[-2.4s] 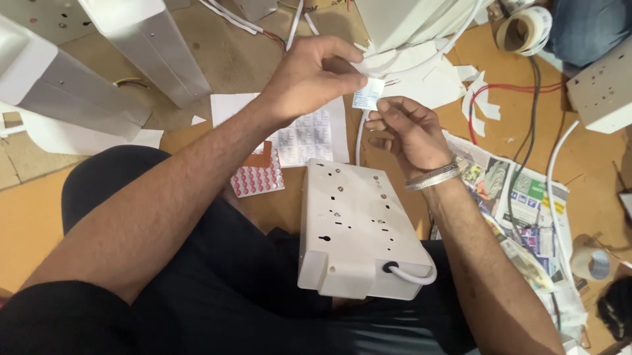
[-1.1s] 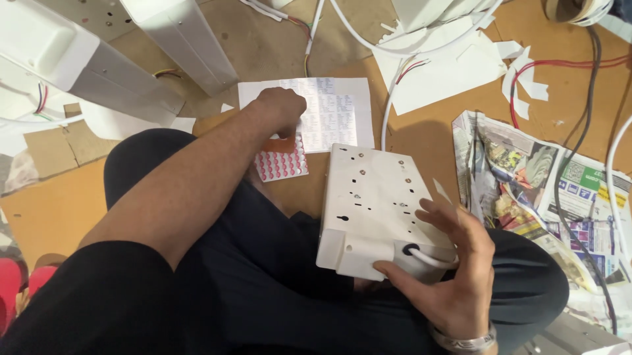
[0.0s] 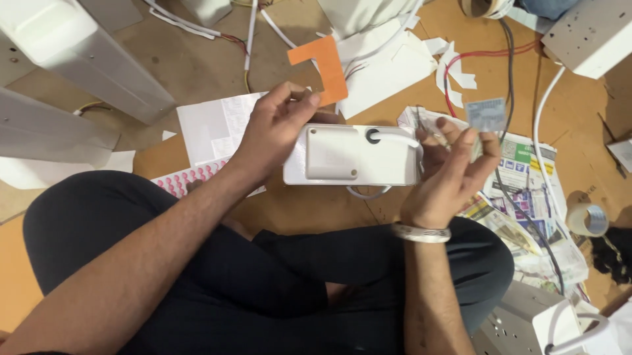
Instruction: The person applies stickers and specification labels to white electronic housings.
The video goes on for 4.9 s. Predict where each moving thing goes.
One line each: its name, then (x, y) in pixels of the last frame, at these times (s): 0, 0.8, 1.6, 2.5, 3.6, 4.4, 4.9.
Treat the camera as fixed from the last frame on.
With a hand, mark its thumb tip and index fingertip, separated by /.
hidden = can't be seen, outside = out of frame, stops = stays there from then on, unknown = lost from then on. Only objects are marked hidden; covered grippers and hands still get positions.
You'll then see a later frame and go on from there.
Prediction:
white electronic housing with cable: (351, 155) (369, 151) (446, 136) (344, 213) stops
orange U-shaped template card: (326, 69) (352, 60) (423, 101) (316, 129) (419, 124) (364, 164) (359, 164)
small printed specification label: (486, 114) (496, 63) (492, 155) (421, 157) (521, 131) (429, 146) (433, 146)
left hand: (313, 99)/(316, 106) (346, 88)/(352, 95) (415, 120)/(415, 127) (331, 153)/(340, 149) (365, 165)/(364, 162) (354, 184)/(358, 144) (346, 174)/(360, 148)
right hand: (471, 135)/(482, 126) (448, 91)/(511, 75) (490, 149)/(485, 159) (431, 167)/(407, 155) (441, 147)/(518, 144) (389, 175)/(443, 164) (384, 176)/(441, 163)

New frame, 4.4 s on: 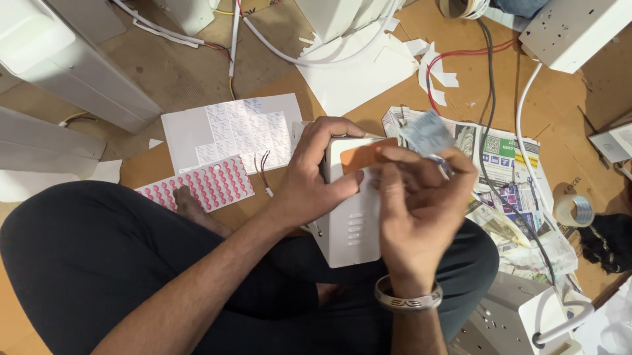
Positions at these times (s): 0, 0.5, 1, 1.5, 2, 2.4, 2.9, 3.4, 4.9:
white electronic housing with cable: (348, 205) (346, 204) (350, 207) (350, 208) (356, 210) (367, 205) stops
orange U-shaped template card: (367, 156) (362, 157) (360, 157) (362, 159) (376, 172) (387, 181) stops
small printed specification label: (428, 134) (431, 134) (424, 131) (425, 123) (388, 220) (371, 211) (368, 212) (369, 211) (376, 208)
left hand: (355, 176)/(356, 136) (346, 167)/(358, 141) (348, 165)/(357, 143) (358, 154)/(349, 138) (364, 173)/(355, 157) (372, 178)/(362, 166) (375, 178)/(364, 169) (376, 179)/(365, 170) (383, 189)/(373, 165)
right hand: (390, 165)/(443, 152) (384, 167)/(439, 150) (386, 155)/(431, 143) (385, 148)/(429, 133) (398, 228)/(402, 222) (383, 219)/(418, 190) (381, 218)/(415, 188) (381, 216)/(417, 186) (383, 212)/(418, 184)

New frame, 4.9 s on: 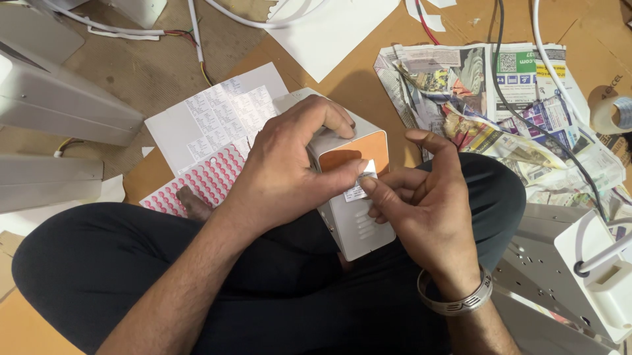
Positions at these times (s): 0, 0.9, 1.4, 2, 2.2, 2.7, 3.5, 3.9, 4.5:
white electronic housing with cable: (346, 179) (342, 190) (359, 189) (342, 196) (336, 188) (338, 180) (325, 176) (327, 163) (327, 138)
orange U-shaped template card: (359, 152) (373, 168) (361, 102) (350, 162) (345, 175) (403, 180) (404, 107) hidden hidden
small printed specification label: (358, 181) (354, 172) (351, 167) (329, 163) (325, 165) (326, 147) (327, 153) (360, 109) (367, 91)
left hand: (358, 160)/(340, 135) (356, 180)/(358, 132) (337, 135)/(359, 89) (325, 154)/(316, 117) (327, 153)/(315, 117) (349, 157)/(315, 95) (332, 138)/(317, 92) (358, 90)/(333, 26) (204, 176)/(209, 161)
right hand: (370, 182)/(407, 140) (363, 218)/(382, 171) (371, 198)/(386, 155) (367, 165)/(377, 143) (380, 159)/(390, 142) (436, 175)/(425, 171) (408, 111)/(422, 84) (323, 168)/(354, 71) (346, 144)/(372, 66)

